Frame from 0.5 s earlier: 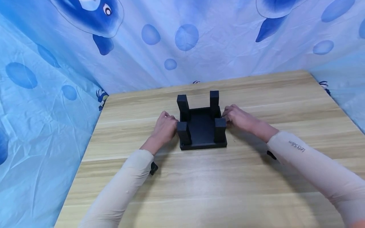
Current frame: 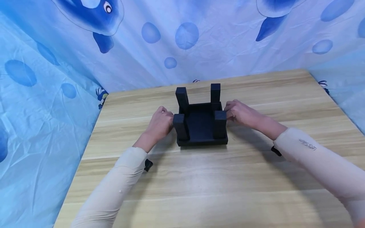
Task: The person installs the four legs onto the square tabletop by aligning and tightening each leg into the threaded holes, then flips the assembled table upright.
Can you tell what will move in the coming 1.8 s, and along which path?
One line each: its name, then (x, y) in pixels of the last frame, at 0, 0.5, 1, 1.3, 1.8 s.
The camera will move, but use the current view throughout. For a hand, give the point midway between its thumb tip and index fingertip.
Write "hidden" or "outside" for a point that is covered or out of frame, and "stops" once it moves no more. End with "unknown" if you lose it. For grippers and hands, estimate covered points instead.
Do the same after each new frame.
small black square table: (201, 121) (201, 118) (201, 110) (203, 112) (204, 117)
left hand: (167, 123) (172, 125) (172, 122) stops

